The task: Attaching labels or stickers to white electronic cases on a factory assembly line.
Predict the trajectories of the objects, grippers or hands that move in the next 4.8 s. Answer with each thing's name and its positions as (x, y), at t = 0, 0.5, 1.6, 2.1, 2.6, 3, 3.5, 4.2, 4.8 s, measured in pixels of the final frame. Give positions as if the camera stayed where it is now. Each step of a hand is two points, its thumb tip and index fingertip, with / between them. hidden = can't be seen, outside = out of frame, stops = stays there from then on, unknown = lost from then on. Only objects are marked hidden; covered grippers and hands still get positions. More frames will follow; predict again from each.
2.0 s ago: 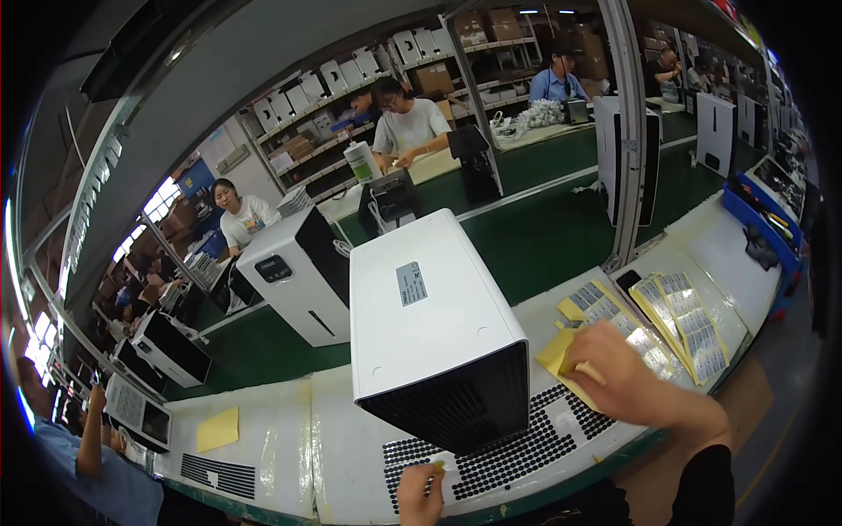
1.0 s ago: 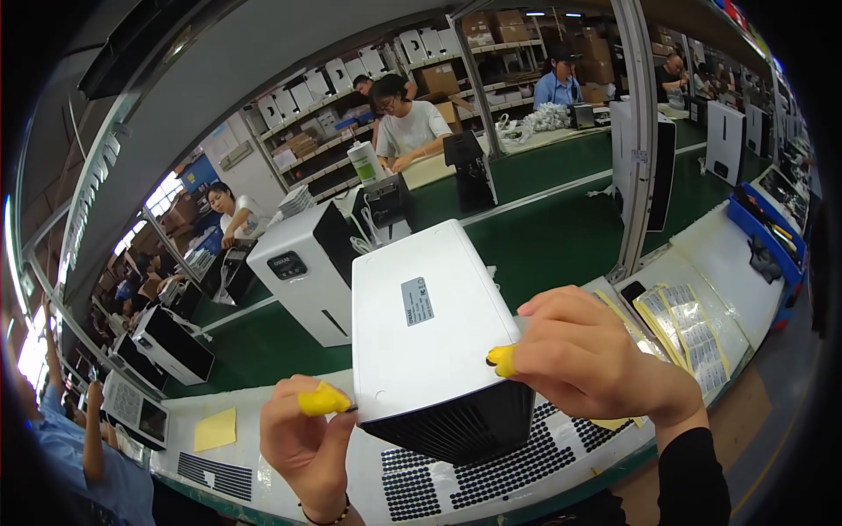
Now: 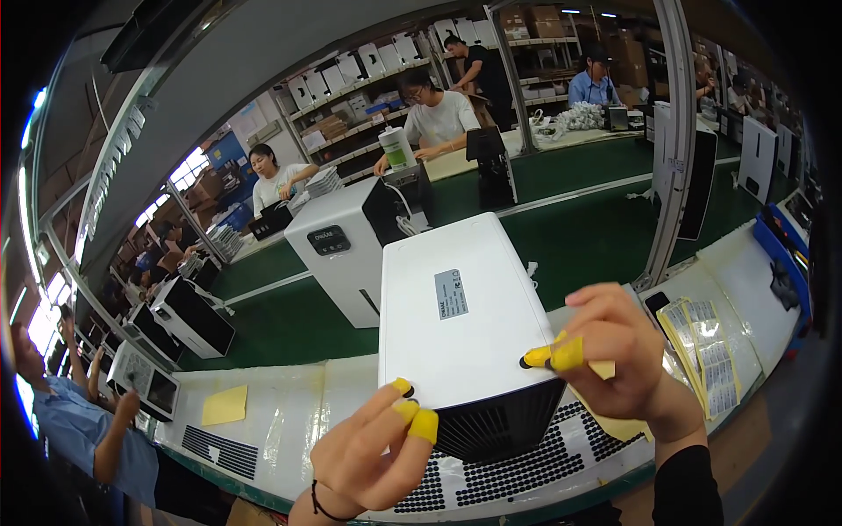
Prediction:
white electronic case with black grille: (467, 338) (467, 338) (461, 346) (455, 348) (449, 345) (486, 301) (535, 192) (564, 176) (564, 176)
white electronic case with black grille: (345, 250) (345, 250) (345, 250) (345, 250) (345, 250) (345, 250) (345, 250) (416, 226) (422, 223)
round black rubber pad: (525, 362) (525, 365) (512, 377) (507, 379) (498, 384) (533, 214) (551, 148) hidden hidden
round black rubber pad: (408, 392) (406, 392) (394, 402) (384, 404) (377, 408) (415, 248) (487, 153) hidden hidden
round black rubber pad: (549, 363) (472, 224) (464, 231) (460, 229) (455, 234) (482, 171) hidden hidden hidden
left hand: (412, 413)/(420, 418) (445, 445)/(440, 450) (378, 256)/(366, 232) (369, 265)/(372, 246) (376, 257)/(378, 233) (339, 257)/(339, 238) (345, 331)/(343, 310) (355, 194)/(350, 206) (355, 224)/(347, 223)
right hand: (553, 363)/(563, 354) (481, 223)/(485, 214) (469, 227)/(456, 214) (464, 222)/(453, 214) (518, 413)/(528, 327) (527, 265)/(550, 184) (540, 178)/(571, 137) (568, 190)/(606, 166) (538, 237)/(523, 252)

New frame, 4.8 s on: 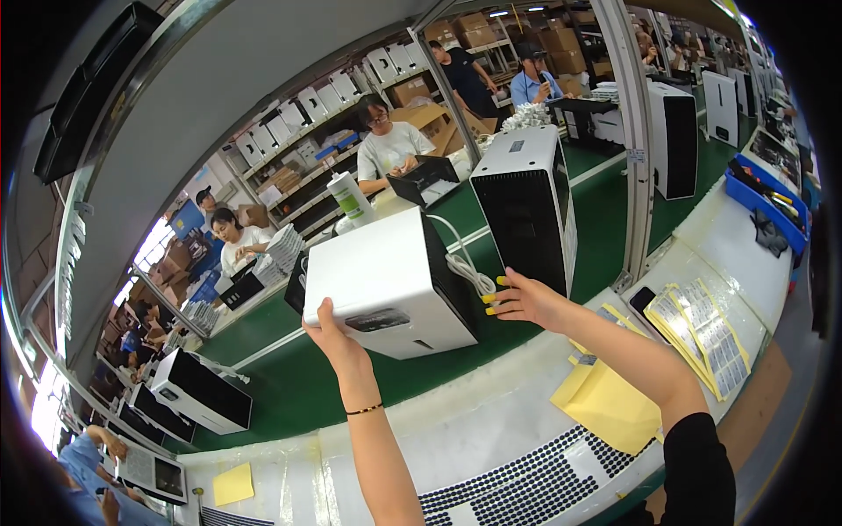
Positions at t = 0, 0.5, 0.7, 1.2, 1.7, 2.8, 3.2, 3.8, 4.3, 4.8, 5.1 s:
white electronic case with black grille: (391, 285) (442, 354) (475, 365) (423, 392) (431, 427) (415, 429) stops
yellow label backing sheet: (606, 405) (606, 405) (606, 405) (606, 405) (606, 405) (606, 405) (606, 405) (621, 413) (624, 400) (620, 412) (617, 421)
left hand: (324, 301)/(317, 298) (326, 362)/(346, 331) (397, 384)/(397, 352) (436, 446)/(356, 408) (478, 496)/(380, 485) outside outside/(602, 524) (604, 439)/(598, 423) (594, 428)/(594, 416) (589, 431)/(590, 421) (588, 432)/(591, 424)
right hand: (508, 270)/(497, 285) (529, 297)/(501, 342) (538, 325)/(513, 342) (483, 299)/(459, 312) (448, 365)/(443, 336) (615, 444)/(616, 432) (584, 363)/(596, 336) (622, 418)/(632, 390) (591, 423)/(605, 414) (591, 421)/(597, 412) (602, 420)/(606, 417)

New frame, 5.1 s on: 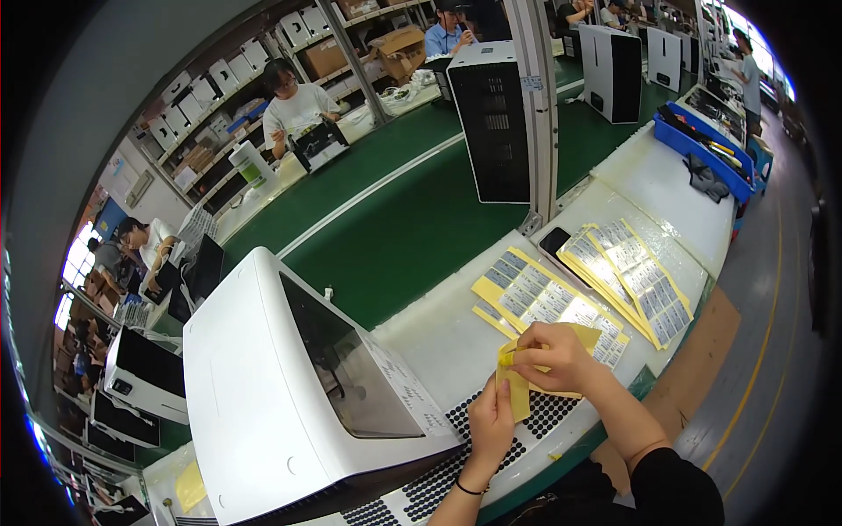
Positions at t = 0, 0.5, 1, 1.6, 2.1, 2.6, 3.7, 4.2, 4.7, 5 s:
white electronic case with black grille: (303, 394) (303, 394) (303, 394) (303, 394) (303, 394) (317, 396) (362, 478) (364, 475) (351, 497) (365, 483)
yellow label backing sheet: (537, 368) (539, 379) (575, 373) (573, 345) (464, 451) stops
silver product label: hidden (524, 357) (585, 313) (569, 242) (511, 265) (249, 369) outside outside outside outside
left hand: (505, 382)/(509, 372) (510, 380)/(518, 380) (535, 345)/(535, 337) (556, 349)/(554, 324) (219, 503)/(184, 467) (254, 525)/(181, 444) outside outside outside outside
right hand: (518, 369)/(520, 365) (532, 361)/(529, 358) (608, 302)/(612, 297) (590, 251)/(603, 240) (525, 247)/(501, 185) (207, 376)/(179, 287) outside/(184, 511) outside/(191, 507) outside (226, 511)/(161, 449)

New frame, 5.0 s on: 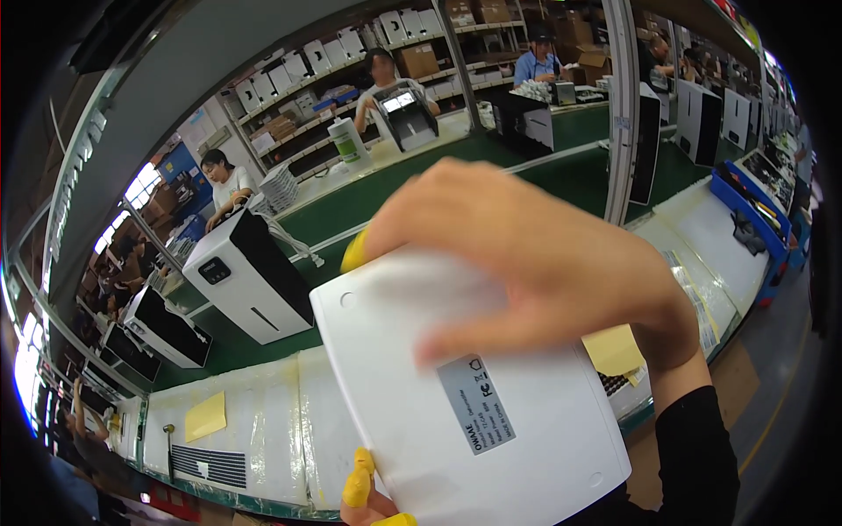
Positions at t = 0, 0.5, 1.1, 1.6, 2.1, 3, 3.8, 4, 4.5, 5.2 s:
white electronic case with black grille: (474, 392) (435, 328) (402, 312) stops
silver product label: (476, 404) (412, 292) (369, 267) stops
round black rubber pad: hidden hidden hidden hidden hidden (381, 197) (375, 200) (373, 197) (376, 186) (397, 184)
round black rubber pad: hidden hidden hidden hidden hidden hidden (303, 231) (304, 227) (316, 221) (323, 224)
round black rubber pad: hidden hidden hidden hidden hidden hidden hidden hidden (394, 213) (452, 324)
left hand: (457, 484)/(390, 521) (372, 430)/(293, 358) (382, 484)/(333, 472) (442, 488)/(442, 465) (449, 473)/(449, 466) (354, 435)/(326, 419) (304, 244)/(283, 214) (300, 241)/(289, 212) (299, 262)/(314, 237) (296, 413)/(204, 318)
right hand: (435, 333)/(389, 266) (551, 334)/(549, 321) (567, 432)/(556, 422) (565, 431)/(556, 421) (568, 409)/(559, 402) (392, 204)/(393, 192) (395, 205)/(399, 194) (392, 202)/(397, 192) (407, 216)/(410, 200) (470, 329)/(470, 301)

